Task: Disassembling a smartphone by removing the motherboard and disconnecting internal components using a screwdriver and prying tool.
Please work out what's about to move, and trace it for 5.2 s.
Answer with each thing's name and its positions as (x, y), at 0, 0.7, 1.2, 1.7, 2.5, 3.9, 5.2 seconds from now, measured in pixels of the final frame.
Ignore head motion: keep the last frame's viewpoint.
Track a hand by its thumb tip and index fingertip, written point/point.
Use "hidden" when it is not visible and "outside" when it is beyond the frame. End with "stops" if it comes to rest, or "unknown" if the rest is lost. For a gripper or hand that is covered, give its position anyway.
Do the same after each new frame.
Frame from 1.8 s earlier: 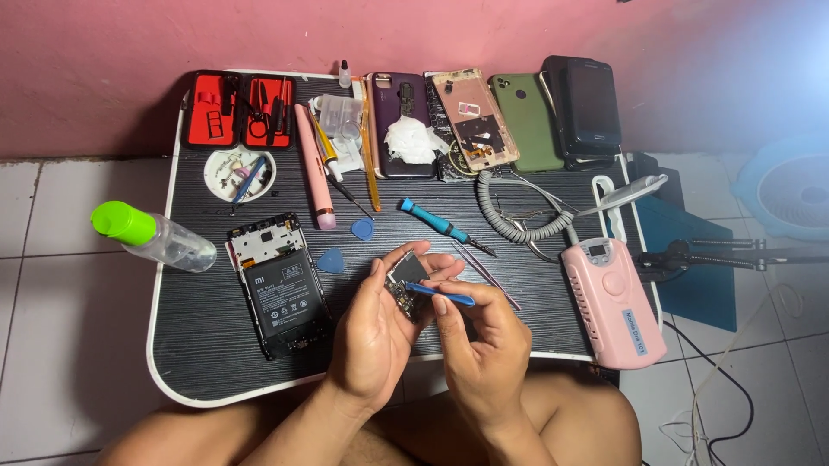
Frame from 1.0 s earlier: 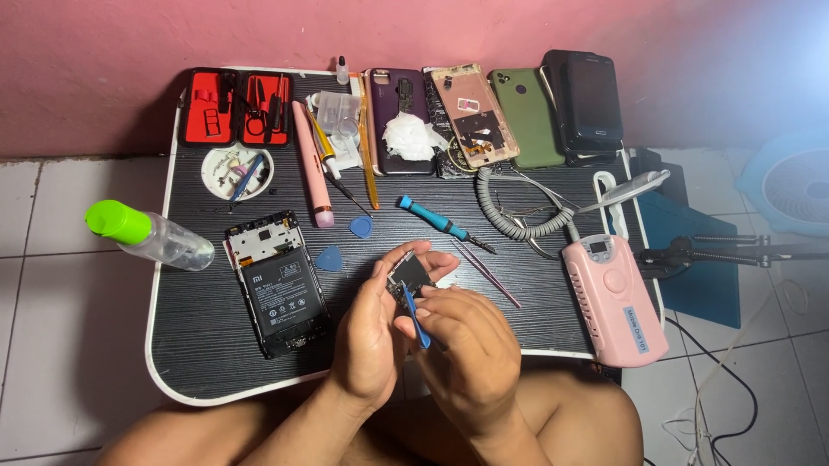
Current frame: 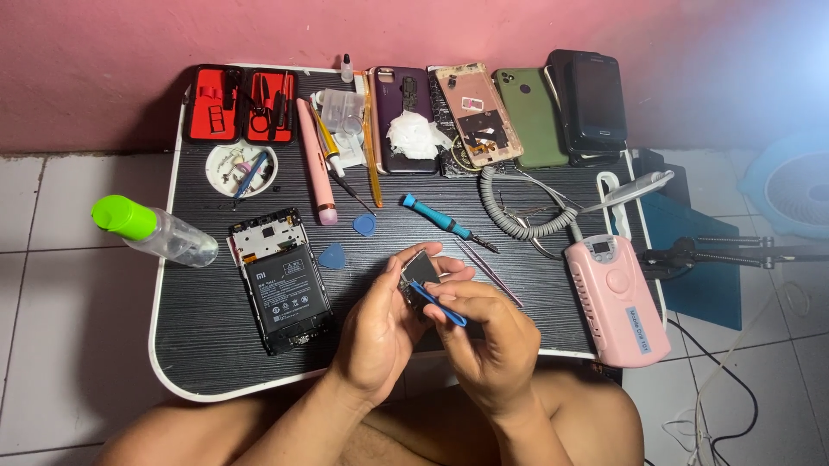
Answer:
phone motherboard: (418, 280) (418, 273) (433, 256) (431, 258) (432, 260) (434, 255) (405, 250)
blue plastic pry stick: (438, 303) (452, 292) (465, 273) (467, 273) (468, 269) (487, 258) (495, 294)
pink tweezers: (491, 273) (491, 273) hidden hidden hidden hidden (410, 308)
tiny black camera module: hidden hidden hidden hidden hidden (417, 278) (394, 278)
left hand: (394, 262)/(436, 248) (397, 256)/(435, 240) (409, 237)/(450, 222) (408, 240)/(449, 226) (411, 242)/(446, 226) (410, 233)/(445, 215) (320, 235)/(394, 210)
right hand: (432, 311)/(447, 307) (444, 292)/(454, 289) (451, 277)/(462, 274) (451, 284)/(454, 271) (464, 276)/(469, 264) (484, 257)/(484, 246) (419, 330)/(432, 331)

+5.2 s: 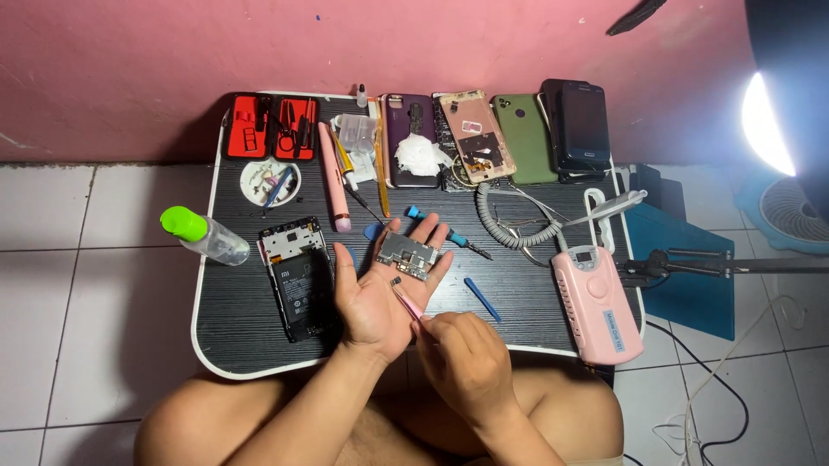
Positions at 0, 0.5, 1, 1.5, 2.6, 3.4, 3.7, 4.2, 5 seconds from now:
phone motherboard: (407, 256) (408, 256) (406, 256) (402, 257) (403, 254) (439, 258) (441, 276) (423, 268) (428, 270)
pink tweezers: (409, 306) (410, 301) (462, 245) (468, 118) (472, 246) (497, 268) (506, 276) stops
tiny black camera module: (396, 280) (397, 279) (451, 220) (455, 108) (464, 115) stops
left hand: (336, 243)/(398, 222) (341, 242)/(400, 228) (332, 244)/(395, 221) (334, 245)/(395, 226) (332, 239)/(404, 218) (387, 268)/(425, 244) (409, 274)/(414, 281) (406, 280)/(416, 243) (412, 279)/(425, 238)
right hand: (417, 324)/(427, 325) (419, 322)/(428, 325) (466, 265)/(472, 273) (477, 137)/(488, 139) (485, 255)/(492, 250) (468, 274)/(466, 270) (467, 283)/(464, 299) (441, 310)/(445, 297) (442, 309)/(458, 284)

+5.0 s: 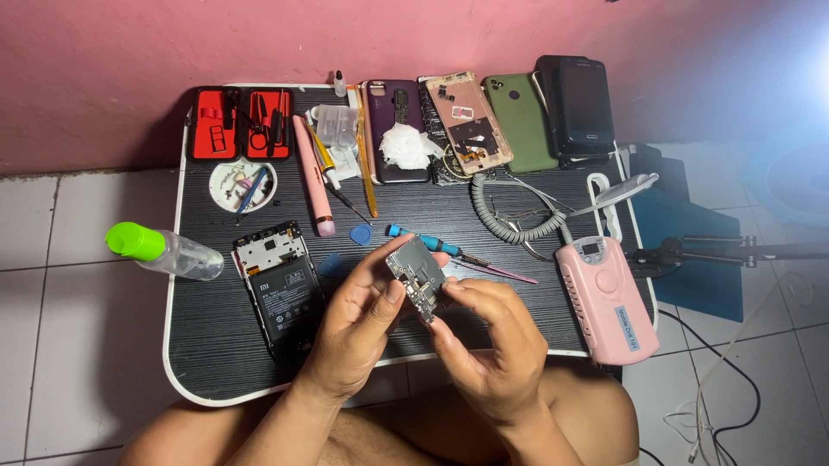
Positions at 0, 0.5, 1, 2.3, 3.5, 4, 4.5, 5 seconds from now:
phone motherboard: (417, 277) (440, 266) (441, 280) (429, 306) (422, 289) stops
opened phone body with battery: (280, 289) (280, 289) (280, 289) (280, 289) (292, 289) (368, 262) (387, 273) (384, 276)
left hand: (399, 288)/(413, 239) (401, 285)/(402, 259) (411, 292)/(396, 288) (309, 265)/(306, 260) (322, 328)/(253, 257) (386, 276)/(353, 214) (399, 284)/(393, 241) (392, 278)/(398, 241)
right hand: (436, 319)/(452, 290) (457, 300)/(466, 292) (473, 291)/(454, 272) (444, 318)/(446, 301) (451, 364)/(449, 344) (456, 339)/(457, 326) (486, 299)/(483, 288) (487, 296)/(476, 280)

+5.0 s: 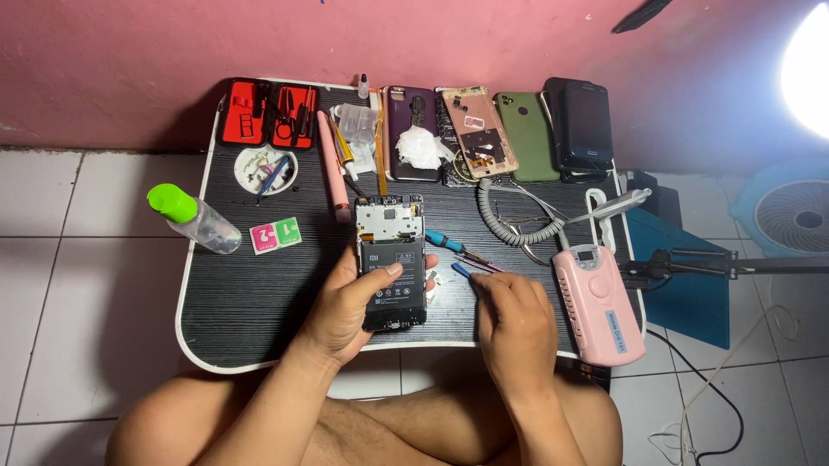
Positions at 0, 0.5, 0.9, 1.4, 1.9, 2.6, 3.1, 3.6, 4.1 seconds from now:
opened phone body with battery: (391, 263) (382, 260) (374, 254) (312, 246) (334, 240) (342, 245) (348, 254) (397, 275) (366, 239)
light blue screwdriver: (444, 241) (444, 241) (444, 241) (444, 241) (480, 203) (529, 207) (485, 207) (426, 219) (417, 242)
left hand: (399, 264)/(407, 232) (381, 263)/(396, 228) (380, 257)/(391, 220) (305, 240)/(295, 202) (304, 234)/(355, 202) (313, 239)/(360, 205) (362, 239)/(365, 229) (401, 259)/(414, 254) (364, 227)/(392, 209)
right hand: (485, 293)/(476, 276) (477, 298)/(473, 281) (452, 304)/(450, 297) (429, 294)/(431, 284) (490, 222)/(489, 200) (518, 221)/(518, 215) (475, 238)/(493, 219) (452, 250)/(457, 227) (509, 237)/(498, 247)

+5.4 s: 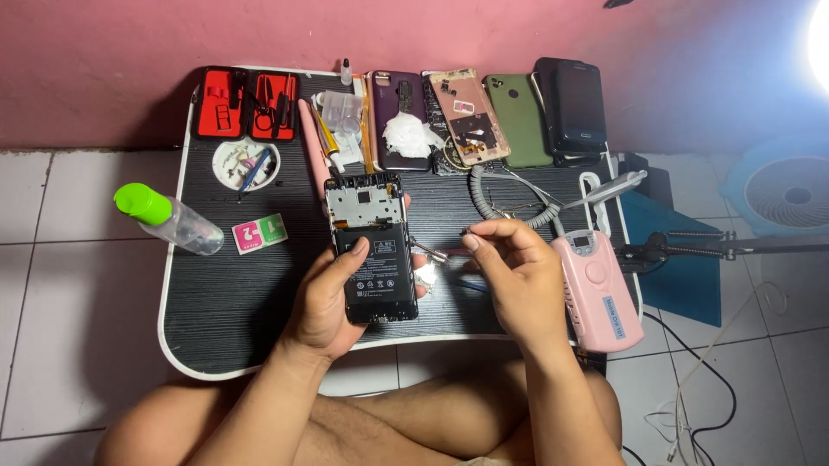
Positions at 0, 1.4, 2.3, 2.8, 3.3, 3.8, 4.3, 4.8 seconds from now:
pink tweezers: (453, 252) hidden (446, 250) (358, 256) (256, 262) stops
opened phone body with battery: (370, 247) (370, 251) (361, 248) (364, 281) (296, 250) (363, 245) (412, 278) (384, 257)
light blue screwdriver: (418, 246) (418, 246) (418, 246) (418, 246) (418, 246) (418, 246) (418, 246) (537, 216)
left hand: (369, 230)/(396, 215) (368, 240)/(391, 225) (356, 240)/(380, 225) (344, 278)/(406, 254) (275, 250)/(334, 184) (355, 235)/(379, 216) (409, 272)/(431, 268) (373, 248)/(405, 227)
right hand: (471, 239)/(476, 228) (418, 248)/(429, 232) (468, 258)/(468, 245) (415, 246)/(409, 227) (380, 288)/(386, 266) (464, 293)/(465, 281) (456, 256)/(451, 227) (523, 243)/(541, 188)

